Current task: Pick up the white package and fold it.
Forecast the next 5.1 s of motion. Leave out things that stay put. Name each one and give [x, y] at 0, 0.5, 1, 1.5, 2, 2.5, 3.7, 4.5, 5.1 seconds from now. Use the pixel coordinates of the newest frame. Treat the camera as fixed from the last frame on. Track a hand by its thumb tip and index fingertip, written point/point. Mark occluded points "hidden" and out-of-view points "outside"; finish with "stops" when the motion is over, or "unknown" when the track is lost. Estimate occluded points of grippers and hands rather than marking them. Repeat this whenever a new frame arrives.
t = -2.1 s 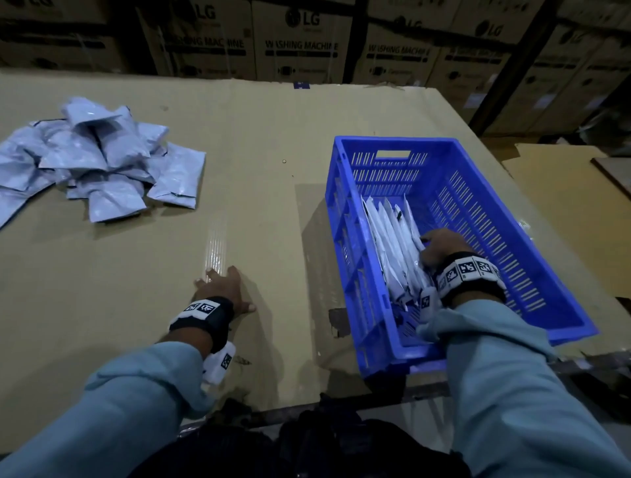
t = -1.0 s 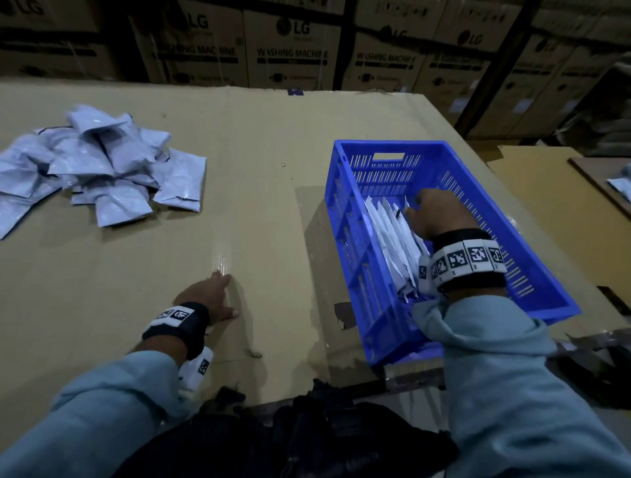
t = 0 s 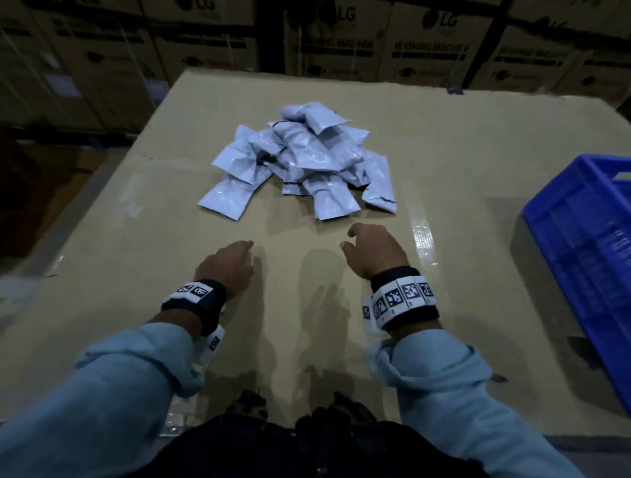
white package with black stripe: [234, 194] [237, 194] [247, 208] [278, 252] [287, 256] [326, 294] [334, 331] stops
plain white plastic package: [242, 156] [242, 156] [222, 170] [206, 232] stops
left hand: [252, 262]/[249, 243] [235, 222]/[229, 190] [257, 243]/[250, 219] [263, 264]/[278, 259] [244, 276]/[245, 275] [301, 302]/[305, 272] [327, 346]/[325, 314] [328, 349]/[326, 317] [331, 351]/[324, 319]
right hand: [343, 242]/[352, 237] [301, 232]/[307, 228] [295, 239]/[299, 238] [310, 290]/[310, 270] [302, 311]/[300, 287] [358, 365]/[351, 349] [339, 362]/[350, 328] [344, 365]/[353, 327] [347, 347]/[355, 316]

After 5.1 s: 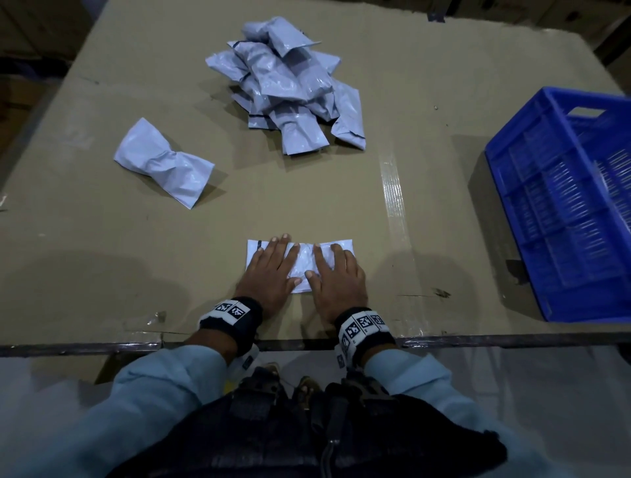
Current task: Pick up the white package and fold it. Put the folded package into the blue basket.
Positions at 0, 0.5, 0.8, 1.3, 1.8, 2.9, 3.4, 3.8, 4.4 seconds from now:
white package with black stripe: [301, 263] [300, 264] [302, 265] [303, 267] [303, 264] [307, 257] [405, 204] [584, 150] outside
left hand: [297, 276]/[291, 250] [297, 279]/[278, 242] [295, 277]/[296, 241] [290, 284]/[277, 246] [287, 283]/[291, 253] [284, 257]/[259, 227] [331, 244]/[309, 234] [407, 232]/[379, 222] [418, 263]/[407, 214]
right hand: [311, 272]/[319, 245] [311, 276]/[338, 248] [313, 285]/[315, 250] [325, 278]/[341, 250] [314, 278]/[315, 250] [325, 277]/[346, 264] [423, 237]/[432, 234] [579, 189]/[599, 189] outside

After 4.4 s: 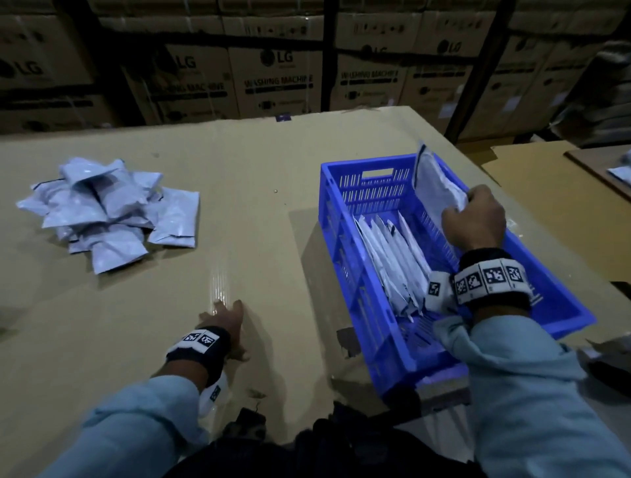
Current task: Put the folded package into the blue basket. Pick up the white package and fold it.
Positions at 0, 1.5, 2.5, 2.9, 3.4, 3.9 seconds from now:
white package with black stripe: [438, 191] [415, 244] [352, 277] hidden hidden hidden
left hand: [246, 358]/[235, 304] [246, 358]/[235, 303] [121, 388]/[126, 354] outside outside outside
right hand: [452, 208]/[463, 205] [410, 248]/[431, 237] [144, 284]/[159, 268] outside outside [4, 368]/outside

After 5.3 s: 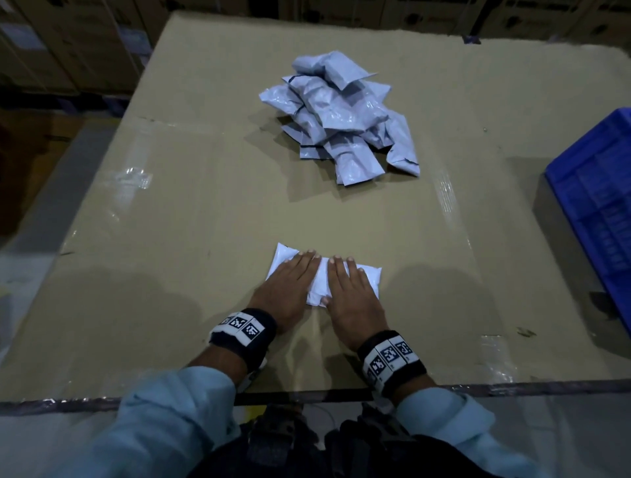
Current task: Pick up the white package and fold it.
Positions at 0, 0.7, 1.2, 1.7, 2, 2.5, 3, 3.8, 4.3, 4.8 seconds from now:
plain white plastic package: [322, 279] [322, 279] [323, 280] [323, 280] [323, 280] [325, 281] [326, 283] [320, 285] [323, 283] [378, 296]
left hand: [307, 290]/[313, 268] [303, 288]/[309, 261] [306, 287]/[311, 262] [306, 286]/[313, 258] [308, 286]/[304, 254] [311, 291]/[307, 255] [311, 294]/[310, 261] [310, 299]/[292, 257] [303, 291]/[272, 253] [306, 300]/[299, 272]
right hand: [329, 297]/[335, 267] [330, 299]/[333, 271] [328, 301]/[331, 267] [328, 302]/[331, 266] [328, 299]/[337, 263] [333, 297]/[351, 261] [330, 297]/[346, 265] [332, 307]/[348, 269] [342, 304]/[362, 277] [383, 321]/[419, 312]

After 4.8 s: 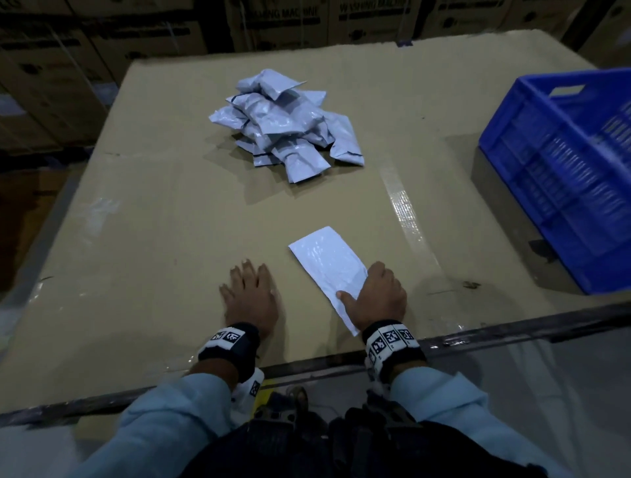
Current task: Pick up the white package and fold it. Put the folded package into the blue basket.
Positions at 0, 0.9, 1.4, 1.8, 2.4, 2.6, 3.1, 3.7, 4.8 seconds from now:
plain white plastic package: [331, 273] [532, 204] [629, 105] outside outside outside [621, 169] [620, 168] hidden
left hand: [268, 288]/[260, 264] [430, 272]/[404, 239] [443, 236]/[421, 206] [482, 243]/[452, 206] [474, 253]/[452, 201] [474, 252]/[453, 199] [476, 251]/[454, 199] [478, 248]/[456, 199] [286, 240]/[283, 221]
right hand: [338, 294]/[370, 281] [548, 236]/[563, 247] outside outside outside outside [625, 174]/[626, 179] outside [402, 152]/[412, 148]

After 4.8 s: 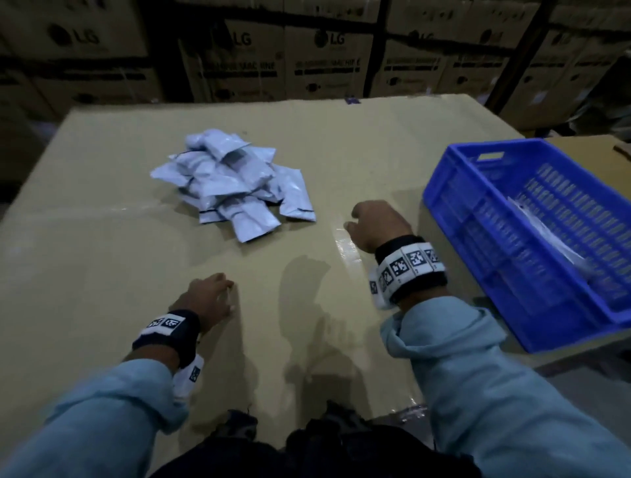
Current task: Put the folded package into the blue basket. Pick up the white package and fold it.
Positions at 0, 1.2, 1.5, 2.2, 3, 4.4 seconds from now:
white package with tape patch: [211, 174] [209, 178] [198, 193] [253, 336] [274, 356] [271, 356]
left hand: [232, 308]/[230, 286] [185, 322]/[152, 271] [180, 315]/[155, 281] [218, 347]/[210, 323] [234, 388]/[232, 351] [256, 371]/[253, 338]
right hand: [346, 222]/[357, 216] [220, 223]/[208, 200] [220, 241]/[210, 218] [299, 367]/[280, 349] [329, 358]/[319, 348] [281, 369]/[287, 335]

